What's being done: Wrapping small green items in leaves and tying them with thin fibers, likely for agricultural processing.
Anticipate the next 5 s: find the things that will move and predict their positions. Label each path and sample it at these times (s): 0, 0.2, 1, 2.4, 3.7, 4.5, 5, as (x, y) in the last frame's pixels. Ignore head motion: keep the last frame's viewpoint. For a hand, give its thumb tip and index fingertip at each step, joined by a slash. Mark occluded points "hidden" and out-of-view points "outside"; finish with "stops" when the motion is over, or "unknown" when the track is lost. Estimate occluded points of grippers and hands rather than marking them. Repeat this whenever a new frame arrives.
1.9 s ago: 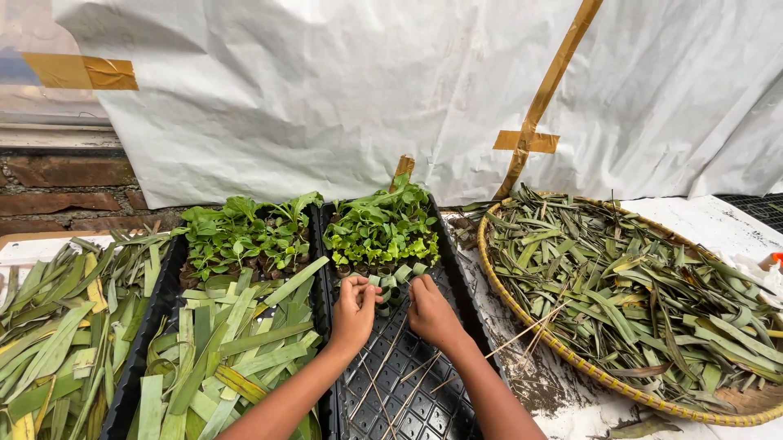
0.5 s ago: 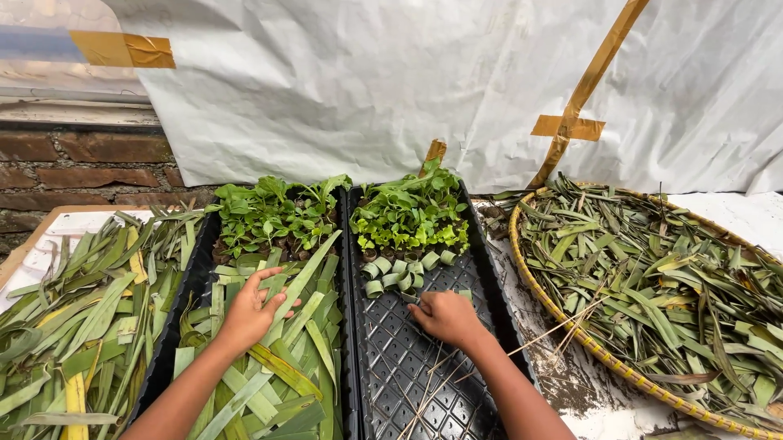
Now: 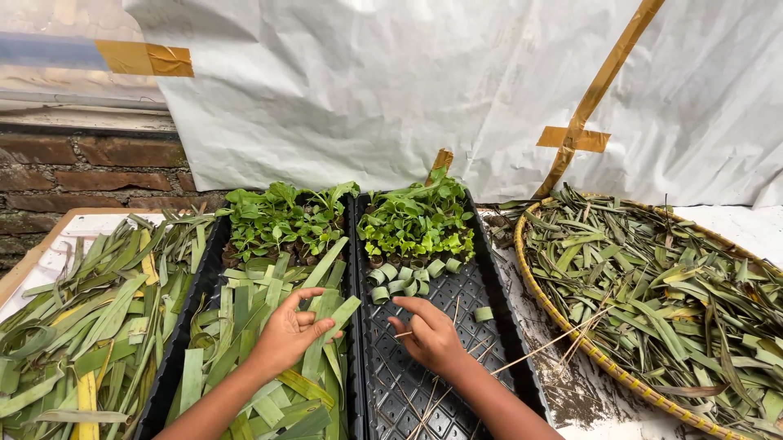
green leaf strip: (333, 320) (352, 347) (364, 333) (411, 272) (430, 302) (416, 301) (417, 291)
thin fiber stick: (405, 334) (395, 356) hidden hidden hidden hidden hidden
left hand: (330, 323)/(326, 294) (355, 345)/(355, 312) (360, 349)/(359, 319) (417, 292)/(405, 274) (423, 304)/(420, 287) (410, 297)/(404, 285) (407, 291)/(401, 280)
right hand: (391, 321)/(417, 334) (379, 333)/(407, 345) (393, 331)/(425, 336) (421, 296)/(450, 317) (433, 298)/(454, 298) (420, 306)/(448, 304) (416, 305)/(448, 303)

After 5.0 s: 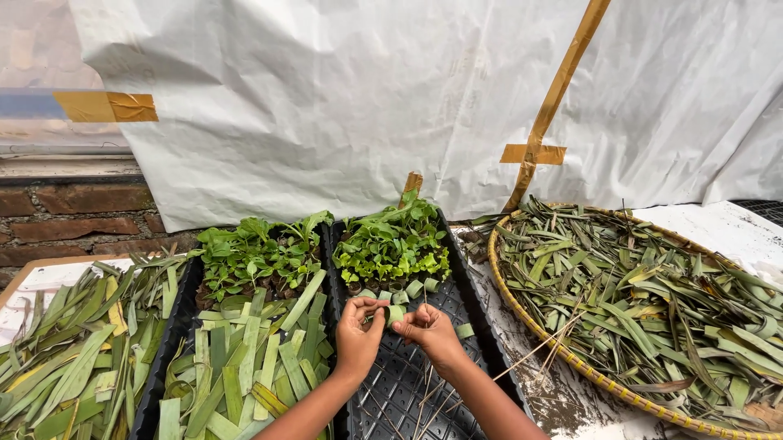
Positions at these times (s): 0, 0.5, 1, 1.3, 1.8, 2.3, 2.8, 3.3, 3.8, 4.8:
left hand: (383, 315)/(377, 304) (400, 322)/(385, 298) (399, 318)/(373, 289) (399, 320)/(382, 295) (399, 320)/(385, 299) (401, 325)/(384, 326) (404, 326)/(388, 323) (399, 325)/(387, 328) (394, 337)/(402, 335) (394, 318)/(377, 312)
right hand: (394, 329)/(425, 323) (405, 315)/(435, 311) (402, 321)/(430, 315) (406, 319)/(432, 318) (407, 319)/(434, 319) (405, 316)/(438, 317) (408, 319)/(440, 317) (409, 311)/(438, 316) (413, 309)/(440, 312) (411, 302)/(433, 315)

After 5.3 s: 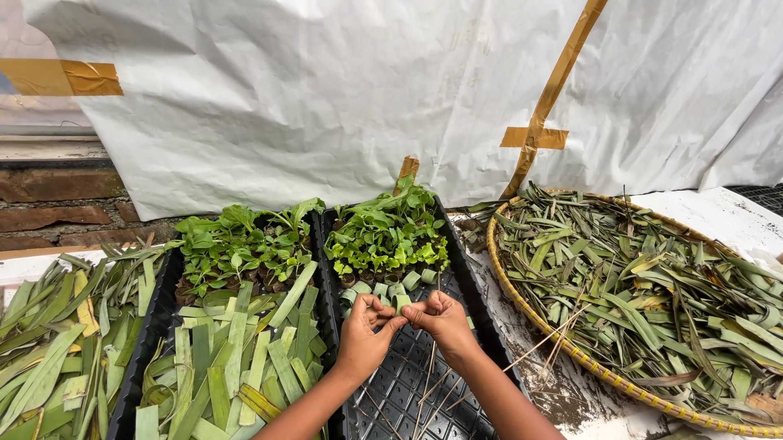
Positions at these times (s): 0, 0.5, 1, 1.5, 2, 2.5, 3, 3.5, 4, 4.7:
left hand: (404, 319)/(382, 312) (398, 321)/(388, 312) (401, 316)/(384, 299) (401, 318)/(388, 307) (407, 324)/(396, 309) (407, 326)/(397, 317) (403, 323)/(394, 315) (403, 316)/(389, 303) (401, 313)/(391, 296) (396, 310)/(380, 283)
right hand: (404, 311)/(438, 311) (411, 304)/(441, 307) (410, 307)/(440, 309) (408, 304)/(438, 309) (415, 303)/(441, 306) (411, 307)/(434, 306) (410, 313)/(434, 305) (412, 315)/(436, 305) (421, 299)/(443, 298) (410, 318)/(441, 312)

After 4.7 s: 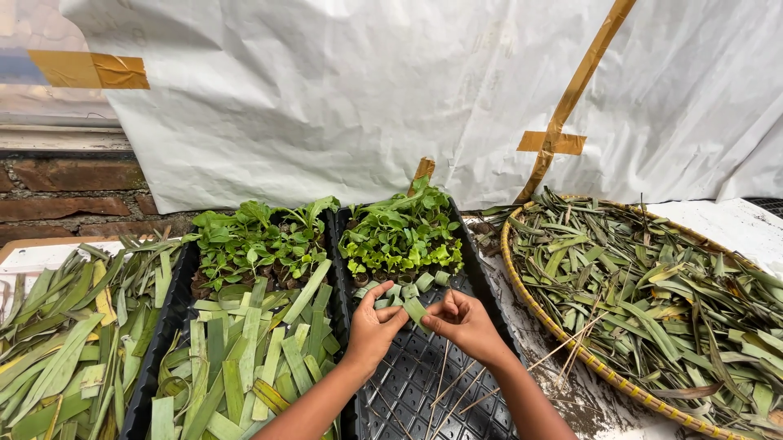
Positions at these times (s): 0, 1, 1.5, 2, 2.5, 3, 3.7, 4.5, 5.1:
green leaf strip: (416, 312) (401, 310) (403, 307) (404, 301) (404, 305) (410, 306) (415, 306) (407, 303) (404, 312)
thin fiber stick: hidden hidden hidden (427, 327) (432, 314) (433, 309) (450, 293) (453, 291) (456, 289)
left hand: (411, 311)/(395, 284) (410, 311)/(398, 284) (403, 308)/(400, 286) (405, 305)/(400, 289) (408, 308)/(399, 284) (406, 310)/(412, 289) (401, 305)/(394, 284) (408, 309)/(391, 279) (405, 308)/(384, 285)
right hand: (425, 320)/(457, 315) (411, 321)/(440, 319) (413, 320)/(433, 330) (414, 319)/(435, 333) (426, 313)/(446, 331) (425, 310)/(449, 321) (421, 310)/(454, 314) (426, 305)/(446, 315) (471, 293)/(455, 286)

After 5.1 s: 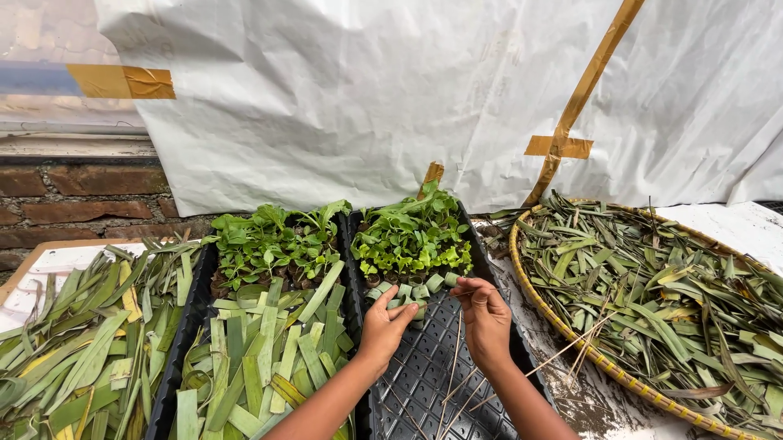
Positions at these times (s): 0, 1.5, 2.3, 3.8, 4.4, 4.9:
thin fiber stick: (466, 287) (453, 335) (478, 330) (472, 316) (474, 309) (472, 304)
right hand: (481, 291)/(465, 284) (423, 316)/(427, 314) (427, 309)/(437, 313) (434, 312)/(445, 312) (434, 307)/(444, 311) (428, 310)/(430, 301)

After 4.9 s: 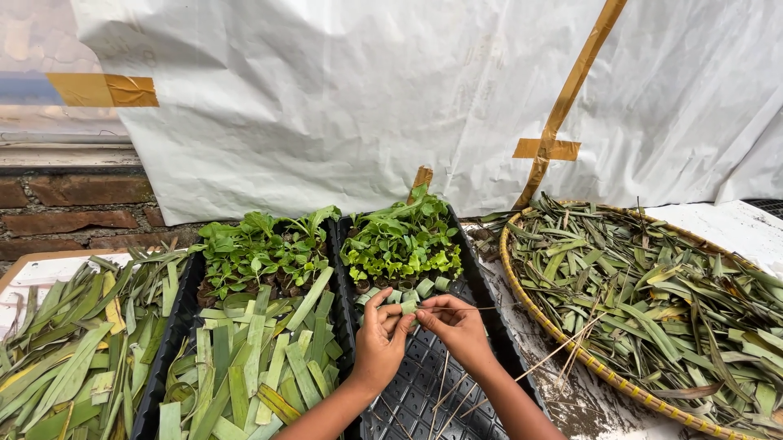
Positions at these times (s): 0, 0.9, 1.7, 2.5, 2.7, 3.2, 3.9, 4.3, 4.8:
thin fiber stick: (462, 309) (466, 310) (473, 304) (472, 305) (473, 305) (464, 314) (436, 330) (442, 332) (456, 326)
left hand: (411, 320)/(393, 291) (413, 323)/(400, 299) (410, 315)/(400, 290) (410, 313)/(393, 289) (416, 318)/(396, 285) (407, 313)/(387, 291) (406, 315)/(386, 305) (408, 316)/(393, 304) (405, 313)/(384, 298)
right hand: (418, 316)/(420, 307) (420, 314)/(417, 306) (420, 320)/(416, 315) (419, 317)/(417, 317) (420, 318)/(418, 317) (418, 320)/(425, 296) (414, 323)/(419, 325) (413, 321)/(418, 325) (416, 316)/(422, 318)

